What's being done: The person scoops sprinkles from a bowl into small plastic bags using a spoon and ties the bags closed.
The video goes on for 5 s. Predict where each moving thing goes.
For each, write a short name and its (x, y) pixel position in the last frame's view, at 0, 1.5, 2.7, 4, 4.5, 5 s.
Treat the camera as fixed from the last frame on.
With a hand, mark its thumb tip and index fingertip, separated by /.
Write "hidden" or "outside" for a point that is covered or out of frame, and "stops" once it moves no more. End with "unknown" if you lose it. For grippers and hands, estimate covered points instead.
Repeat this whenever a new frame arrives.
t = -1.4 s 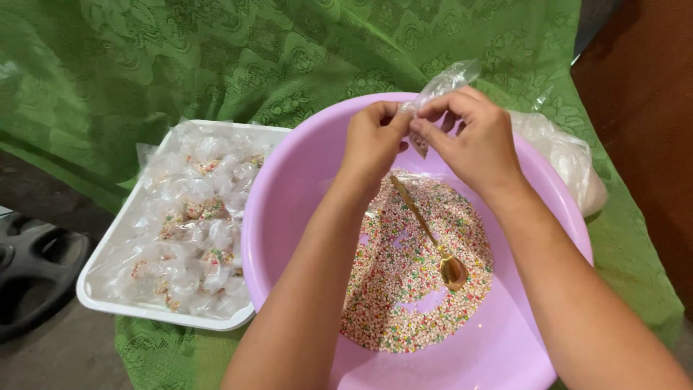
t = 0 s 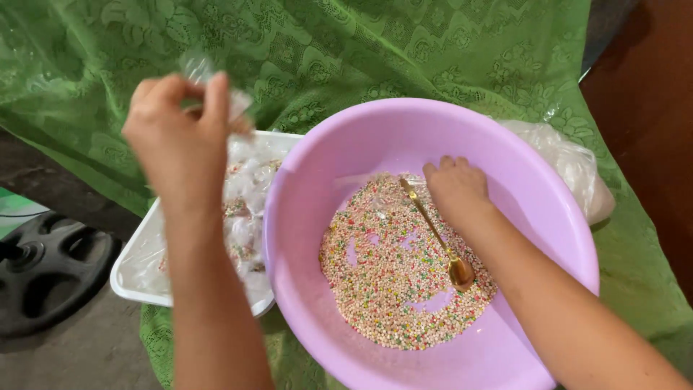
long gold spoon: (439, 236) (439, 236) (439, 236) (385, 232) (456, 171) (512, 119)
small clear plastic bag: hidden (419, 119) (417, 175) (389, 142) (368, 162) (381, 181)
left hand: (210, 83)/(212, 102) (342, 129)/(343, 125) (417, 119)/(406, 119) (382, 105)/(384, 126) (374, 126)/(372, 154) (400, 156)/(400, 158)
right hand: (449, 194)/(433, 172) (499, 109)/(500, 105) (408, 147)/(410, 141) (389, 201)/(387, 212) (477, 118)/(470, 132) (558, 90)/(536, 100)

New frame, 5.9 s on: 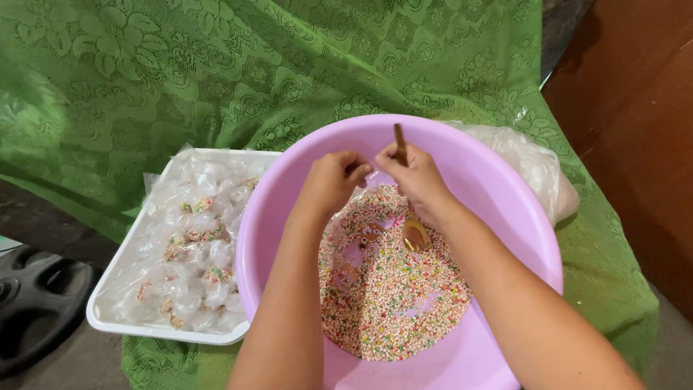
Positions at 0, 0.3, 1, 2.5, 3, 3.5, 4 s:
long gold spoon: (408, 190) (418, 185) (392, 211) (462, 114) (468, 130) (429, 136) (411, 153)
small clear plastic bag: (355, 195) (352, 196) (339, 162) (356, 195) (355, 183) (370, 172) (367, 196)
left hand: (370, 170)/(371, 172) (372, 159)/(370, 170) (341, 122)/(347, 151) (378, 183)/(380, 165) (377, 166)/(376, 150) (388, 166)/(384, 155) (380, 145)/(388, 152)
right hand: (375, 156)/(379, 156) (378, 155)/(382, 155) (387, 169)/(387, 191) (513, 79)/(483, 99) (503, 84)/(475, 99) (404, 126)/(407, 126) (380, 144)/(383, 148)

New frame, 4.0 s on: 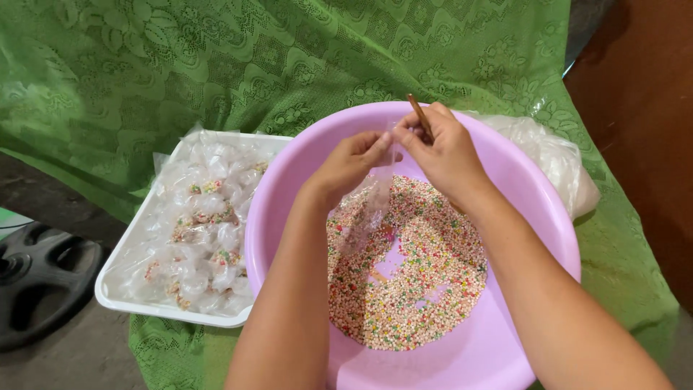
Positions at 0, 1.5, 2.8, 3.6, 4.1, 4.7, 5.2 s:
long gold spoon: (431, 139) (488, 117) (384, 182) (494, 110) (502, 89) (453, 135) (477, 122)
small clear plastic bag: (379, 184) (363, 191) (330, 142) (367, 186) (373, 177) (386, 150) (420, 136)
left hand: (396, 131)/(402, 139) (373, 127)/(372, 167) (295, 75)/(332, 107) (374, 120)/(384, 160) (378, 119)/(392, 154) (404, 96)/(402, 94) (421, 174)/(416, 169)
right hand: (396, 130)/(399, 134) (543, 75)/(507, 96) (391, 151)/(389, 170) (544, 68)/(515, 90) (560, 57)/(519, 78) (412, 117)/(418, 105) (441, 85)/(449, 93)

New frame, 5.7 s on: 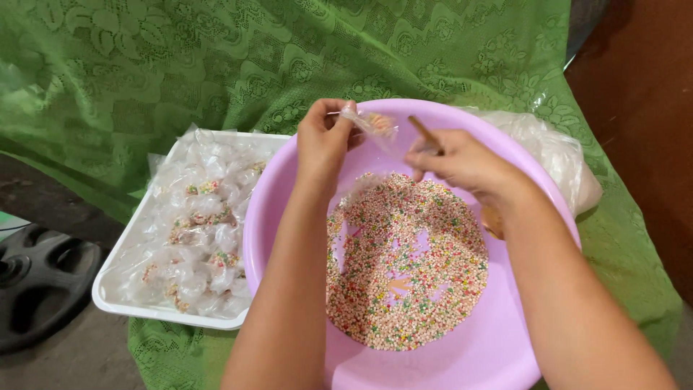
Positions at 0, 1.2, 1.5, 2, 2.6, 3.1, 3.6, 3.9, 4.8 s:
long gold spoon: (457, 177) (449, 120) (431, 124) (435, 112) (442, 104) (421, 121) (427, 167) (473, 160) (486, 142)
small clear plastic bag: (368, 125) (402, 128) (390, 119) (303, 104) (204, 167) (204, 246) stops
small clear plastic bag: hidden hidden hidden hidden hidden hidden (432, 199) (405, 148) (394, 159)
left hand: (352, 104)/(351, 107) (421, 139)/(417, 141) (398, 111)/(401, 127) (287, 82)/(306, 100) (234, 161)/(208, 165) (379, 171)/(375, 173) (403, 181)/(400, 185) (376, 147)/(375, 170) (357, 178)/(367, 163)
right hand: (412, 160)/(408, 161) (421, 127)/(420, 123) (394, 126)/(395, 126) (406, 96)/(414, 105) (419, 99)/(421, 107) (400, 129)/(404, 125) (379, 159)/(386, 178) (421, 136)/(424, 145) (444, 119)/(441, 108)

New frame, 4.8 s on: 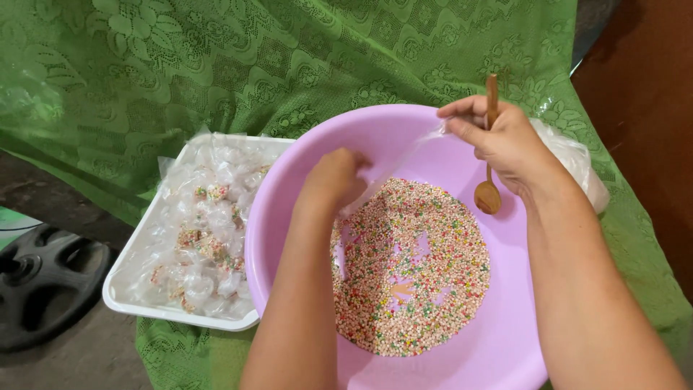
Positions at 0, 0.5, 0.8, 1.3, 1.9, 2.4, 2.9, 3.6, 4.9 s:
long gold spoon: (489, 146) (480, 144) (449, 125) (426, 149) (402, 172) (447, 157) (432, 148) (397, 194) (474, 115)
small clear plastic bag: (398, 163) (421, 141) (398, 162) (403, 160) (359, 153) (344, 152) (345, 165) (348, 161) (354, 165)
left hand: (361, 181)/(372, 166) (414, 152)/(408, 148) (404, 115)/(388, 111) (383, 96)/(368, 106) (321, 74)/(330, 74) (367, 93)/(360, 91) (349, 87)/(357, 104) (354, 106)/(360, 131) (355, 128)/(360, 154)
right hand: (448, 123)/(445, 112) (441, 97)/(435, 116) (400, 153)/(410, 133) (385, 149)/(393, 139) (375, 198)/(373, 196) (438, 114)/(424, 129) (445, 119)/(436, 134) (411, 152)/(406, 168) (509, 74)/(488, 100)

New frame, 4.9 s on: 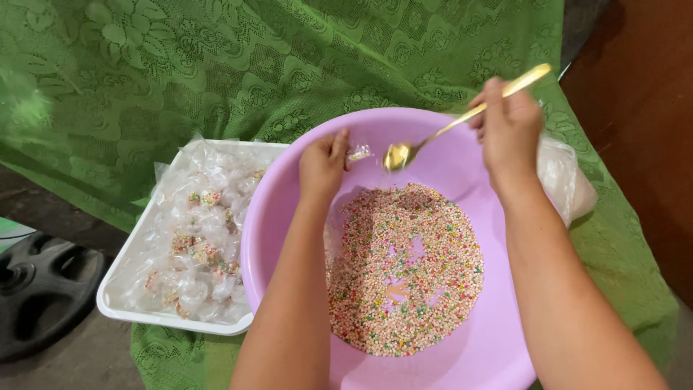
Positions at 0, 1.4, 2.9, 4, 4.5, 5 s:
long gold spoon: (462, 118) (461, 115) (390, 202) (456, 107) (440, 116) (454, 110)
small clear plastic bag: (346, 168) (353, 177) (345, 164) (362, 172) (369, 155) (399, 165)
left hand: (347, 132)/(352, 157) (356, 136)/(366, 164) (340, 119)/(354, 149) (360, 132)/(375, 164) (365, 105)/(376, 139) (390, 139)/(388, 157)
right hand: (495, 78)/(476, 103) (503, 78)/(479, 99) (398, 155)/(396, 174) (479, 75)/(459, 98) (425, 101)/(406, 111) (422, 99)/(420, 99)

